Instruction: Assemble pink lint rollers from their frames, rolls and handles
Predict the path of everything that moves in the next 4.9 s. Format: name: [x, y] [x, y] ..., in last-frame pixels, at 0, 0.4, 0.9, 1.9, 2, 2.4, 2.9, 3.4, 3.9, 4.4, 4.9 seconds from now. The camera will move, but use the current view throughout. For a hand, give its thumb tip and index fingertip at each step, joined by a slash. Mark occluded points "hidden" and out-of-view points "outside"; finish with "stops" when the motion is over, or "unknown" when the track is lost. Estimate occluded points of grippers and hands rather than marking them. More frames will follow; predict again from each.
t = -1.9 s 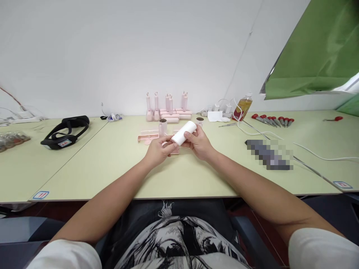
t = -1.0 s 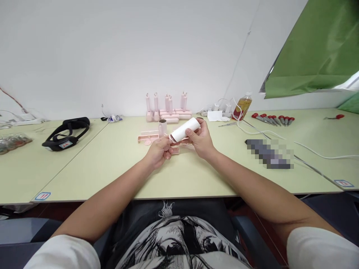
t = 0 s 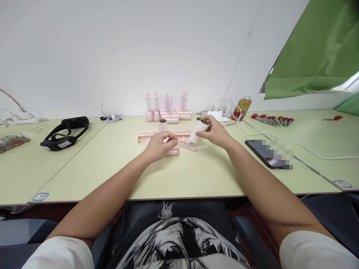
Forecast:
white lint roll: [199, 131] [211, 119] [214, 116] [182, 139] [182, 139] [181, 137] stops
pink roller handle: [189, 147] hidden hidden [177, 121] [182, 125] hidden hidden hidden hidden hidden hidden
left hand: [177, 141]/[177, 142] [195, 152]/[195, 146] [189, 134]/[188, 132] [177, 115]/[173, 114] [182, 118]/[178, 118] [187, 141]/[184, 141] [183, 138]/[178, 138] [184, 138]/[176, 139] [180, 139]/[173, 141] [174, 164]/[169, 160] [165, 173]/[167, 166]
right hand: [197, 132]/[201, 122] [208, 117]/[218, 111] [210, 114]/[219, 110] [190, 147]/[186, 145] [190, 149]/[186, 147] [193, 152]/[194, 152] [192, 151]/[193, 152] [190, 146]/[189, 146] [188, 147]/[191, 149] [185, 146]/[186, 145] [180, 148]/[176, 146]

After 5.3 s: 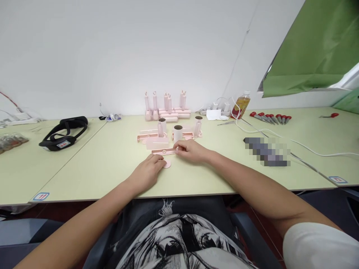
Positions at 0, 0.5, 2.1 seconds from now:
round pink end cap: [184, 147] [183, 150] [173, 159]
translucent roller cover: [158, 145] hidden [167, 144]
left hand: [160, 167]/[167, 166] [171, 168]/[171, 152] [161, 148]/[160, 142]
right hand: [178, 150]/[175, 150] [184, 152]/[181, 147] [185, 136]/[190, 135]

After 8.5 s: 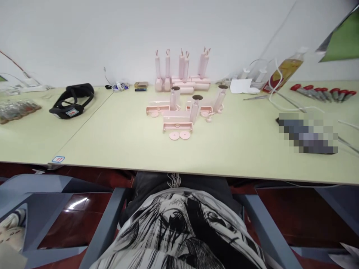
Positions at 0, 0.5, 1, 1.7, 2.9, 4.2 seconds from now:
white lint roll: [195, 109] [195, 109] [195, 109] [194, 111] [197, 140] [193, 139]

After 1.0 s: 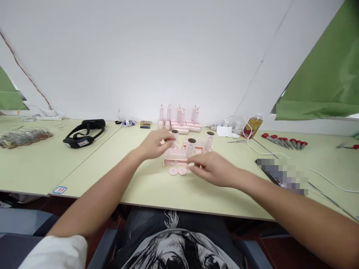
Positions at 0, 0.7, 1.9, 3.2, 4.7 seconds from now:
white lint roll: [191, 149] [189, 149] [193, 175] [189, 175] [189, 171]
round pink end cap: [173, 171] [173, 171] hidden [168, 170] [179, 163]
left hand: [170, 142]/[173, 142] [172, 176]/[171, 170] [171, 173]/[173, 165] [167, 175]/[167, 170] [180, 166]/[179, 163]
right hand: [188, 169]/[185, 170] [195, 148]/[190, 143] [187, 171]/[182, 163] [187, 179]/[180, 168] [186, 171]/[179, 156]

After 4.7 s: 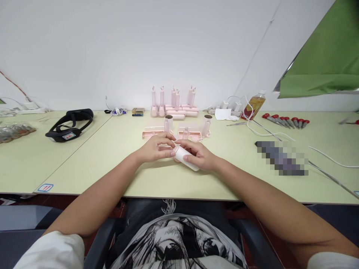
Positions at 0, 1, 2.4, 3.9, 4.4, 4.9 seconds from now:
white lint roll: [187, 158] [203, 153] [196, 154] [190, 150] [195, 152] [198, 155]
round pink end cap: [175, 151] [193, 145] [195, 140] [201, 156] hidden hidden
round pink end cap: [178, 159] [178, 159] [175, 161] [177, 143] [187, 140] [192, 142]
left hand: [176, 154]/[175, 150] [177, 163]/[179, 160] [176, 166]/[176, 165] [177, 147]/[177, 139] [179, 151]/[176, 131] [181, 158]/[188, 142]
right hand: [183, 159]/[174, 144] [199, 152]/[190, 142] [194, 147]/[188, 138] [192, 152]/[195, 146] [193, 153]/[184, 133] [188, 157]/[185, 130]

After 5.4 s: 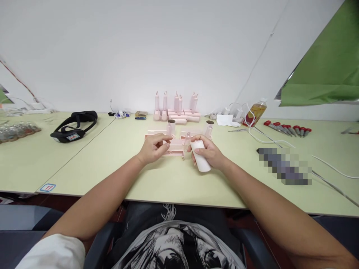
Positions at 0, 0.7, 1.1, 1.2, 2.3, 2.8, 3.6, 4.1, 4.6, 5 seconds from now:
white lint roll: [200, 156] [180, 148] [157, 136] [157, 138] [163, 147] [168, 151] [169, 155] [177, 151] [180, 156] [178, 157]
pink roller frame: [173, 153] [173, 153] [173, 153] [172, 153] [174, 156] [175, 165] [176, 165] [180, 158] [183, 162] [182, 164]
round pink end cap: [196, 143] [177, 133] [156, 136] [158, 138] [163, 138] [171, 138] [174, 143] hidden hidden hidden
left hand: [169, 145]/[175, 139] [182, 163]/[182, 137] [158, 137]/[160, 129] [160, 138]/[164, 135] [164, 135]/[168, 148] [169, 132]/[170, 149] [175, 136]/[176, 149] [183, 154]/[184, 147] [183, 166]/[185, 156] [182, 166]/[176, 158]
right hand: [194, 151]/[193, 142] [191, 146]/[184, 138] [188, 163]/[179, 156] [187, 164]/[181, 159] [185, 157]/[182, 151] [182, 151]/[186, 153] [180, 146]/[185, 153] [186, 142]/[185, 147] [185, 154]/[189, 157] [183, 160]/[187, 160]

